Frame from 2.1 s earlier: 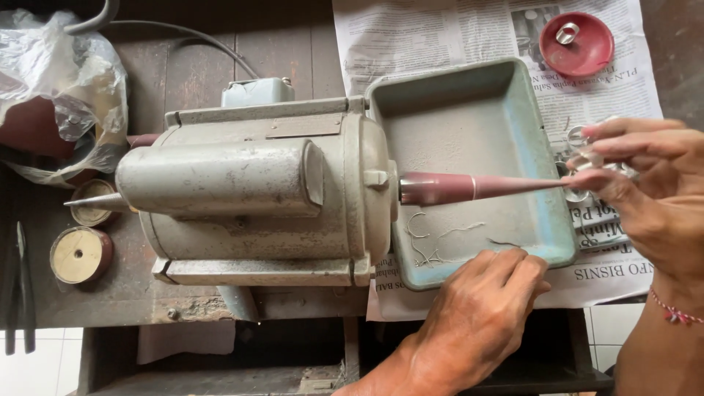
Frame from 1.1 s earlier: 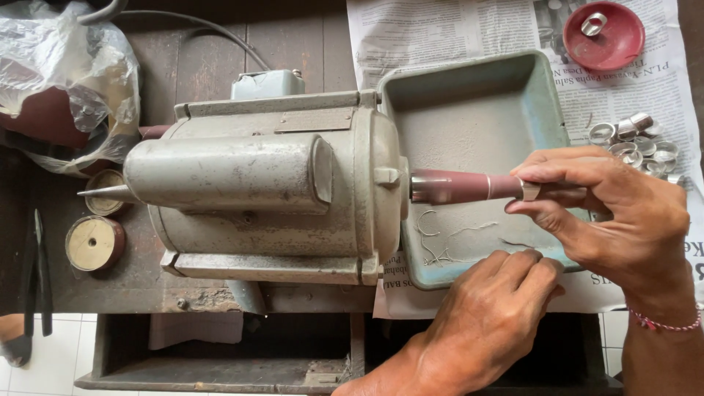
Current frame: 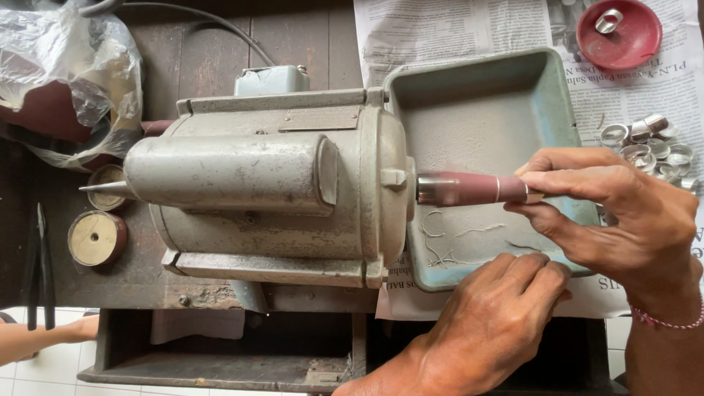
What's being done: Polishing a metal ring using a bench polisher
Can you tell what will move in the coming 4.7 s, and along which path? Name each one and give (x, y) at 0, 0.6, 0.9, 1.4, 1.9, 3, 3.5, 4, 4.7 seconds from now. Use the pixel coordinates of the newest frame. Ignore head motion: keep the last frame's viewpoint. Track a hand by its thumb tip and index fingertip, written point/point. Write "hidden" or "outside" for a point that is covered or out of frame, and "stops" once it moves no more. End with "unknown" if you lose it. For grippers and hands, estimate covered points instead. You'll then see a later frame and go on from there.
silver metal ring: (532, 191) (528, 192) (529, 192) (525, 190) (526, 188) (524, 193) (571, 189) (533, 195) (538, 194)
left hand: (561, 283)/(549, 293) (560, 285)/(551, 292) (561, 284)/(552, 286) (555, 286)/(552, 292) (560, 289)/(550, 291) (554, 279)/(543, 245) (556, 277)/(545, 227) (532, 262)/(534, 206) (522, 253)/(525, 205)
right hand: (517, 205)/(537, 177) (515, 208)/(535, 178) (517, 207)/(531, 173) (510, 207)/(526, 171) (514, 203)/(521, 172) (520, 209)/(524, 173) (560, 210)/(584, 174) (532, 196)/(546, 185) (526, 212)/(524, 194)

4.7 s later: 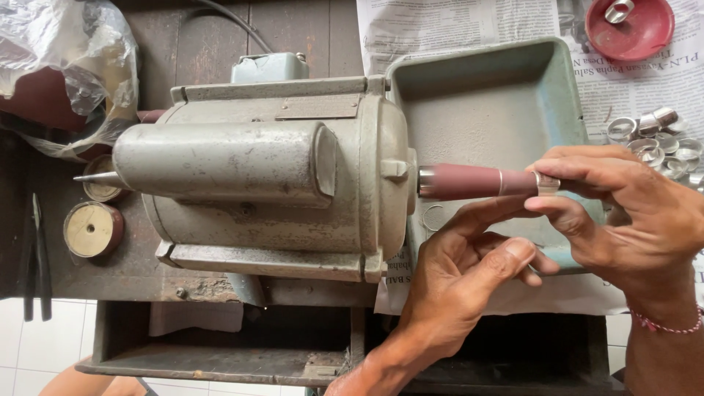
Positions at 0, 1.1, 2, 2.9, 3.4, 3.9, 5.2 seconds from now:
silver metal ring: (547, 184) (546, 187) (540, 181) (541, 181) (539, 185) (532, 183) (539, 180)
right hand: (533, 203)/(532, 184) (540, 201)/(542, 166) (534, 198)/(530, 156) (541, 178)/(528, 178) (535, 200)/(541, 167) (530, 196)/(529, 165) (541, 183)/(532, 168)

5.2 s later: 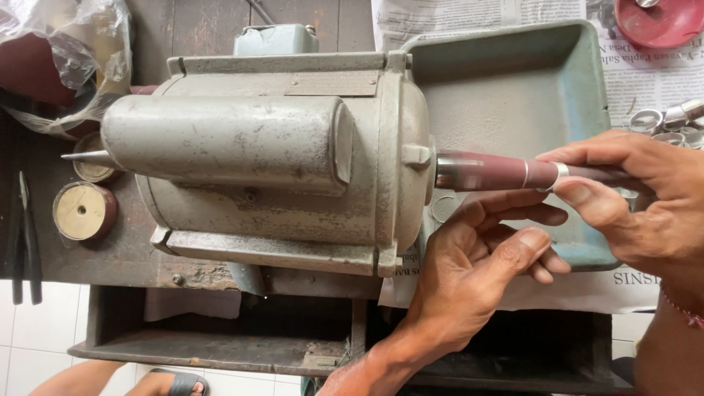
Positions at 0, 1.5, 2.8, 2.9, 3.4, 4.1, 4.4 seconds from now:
silver metal ring: (560, 174) (565, 177) (570, 175) (568, 174) (574, 175) (560, 179) (563, 176)
right hand: (562, 176)/(553, 160) (560, 191)/(574, 158) (560, 187)/(573, 154) (560, 186)/(569, 157) (575, 190)/(592, 160) (550, 202)/(578, 161) (554, 193)/(566, 152)

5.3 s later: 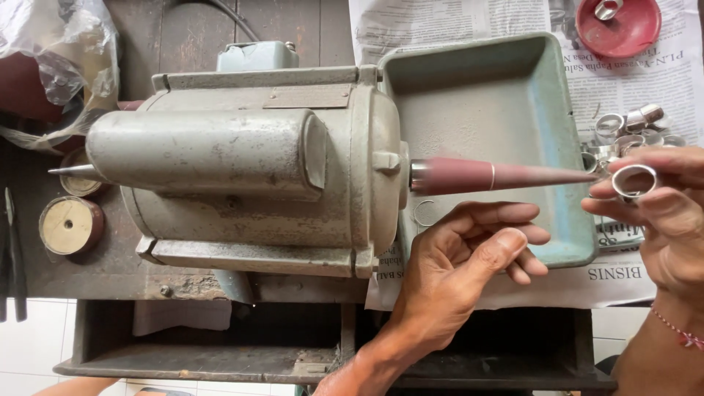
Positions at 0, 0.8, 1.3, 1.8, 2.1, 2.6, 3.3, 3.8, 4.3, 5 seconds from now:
silver metal ring: (635, 183) (661, 169) (553, 179) (534, 180) (530, 180) stops
left hand: (517, 233)/(533, 212) (521, 233)/(534, 207) (514, 228)/(528, 201) (509, 227)/(515, 190) (510, 227)/(519, 189) (509, 229)/(518, 191) (507, 227)/(519, 188) stops
right hand: (652, 185)/(634, 158) (651, 184)/(648, 200) (545, 199)/(570, 172) (528, 196)/(540, 167) (519, 201)/(533, 162) (517, 198)/(527, 160) (519, 191)/(524, 158) (522, 198)/(539, 168) (514, 196)/(526, 163) (523, 185)/(524, 161)

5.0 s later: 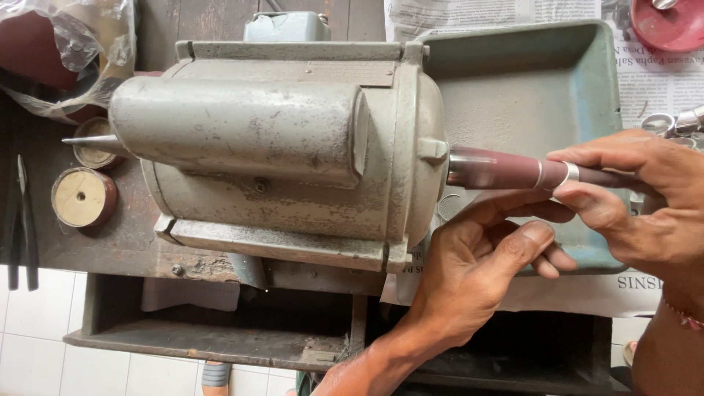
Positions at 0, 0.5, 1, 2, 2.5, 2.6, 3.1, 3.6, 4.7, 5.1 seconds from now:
silver metal ring: (571, 175) (576, 174) (592, 178) (576, 176) (625, 175) (645, 179) (643, 187) (613, 180) (582, 179) (582, 181)
left hand: (545, 227)/(561, 185) (547, 229)/(558, 180) (545, 227)/(568, 189) (537, 230)/(559, 189) (537, 224)/(557, 196) (538, 223)/(558, 200) (545, 224)/(561, 204) (551, 229)/(569, 199) (555, 234)/(572, 188) (552, 233)/(570, 190)
right hand: (565, 185)/(567, 158) (571, 181)/(569, 158) (574, 191)/(605, 163) (561, 191)/(578, 158) (610, 181)/(612, 161) (616, 189)/(633, 181) (630, 191)/(677, 178) (598, 190)/(613, 168) (571, 197)/(604, 157) (568, 199)/(592, 158)

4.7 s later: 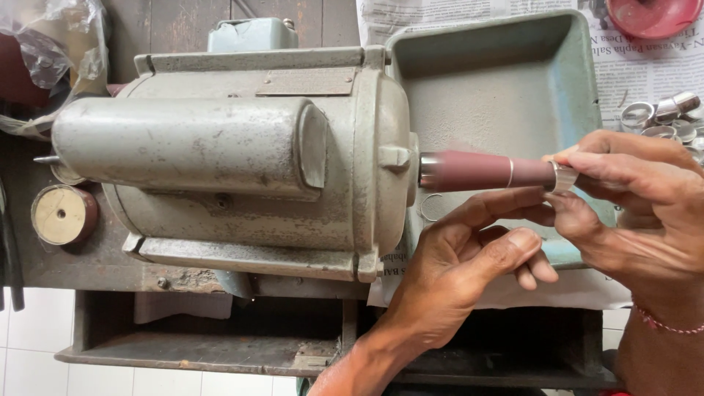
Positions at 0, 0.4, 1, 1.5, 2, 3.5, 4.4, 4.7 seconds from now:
silver metal ring: (563, 177) (564, 178) (560, 177) (556, 173) (554, 171) (556, 174) (567, 171) (661, 168)
left hand: (534, 237)/(551, 188) (531, 236)/(549, 190) (535, 237)/(552, 194) (531, 235)/(551, 196) (532, 235)/(552, 202) (536, 241)/(557, 215) (537, 238)/(553, 212) (541, 241)/(562, 218)
right hand: (554, 195)/(583, 154) (551, 197)/(572, 154) (552, 192)/(553, 164) (550, 189)/(562, 148) (552, 178)/(553, 151) (546, 192)/(565, 149) (557, 176)/(572, 164) (625, 177)/(675, 146)

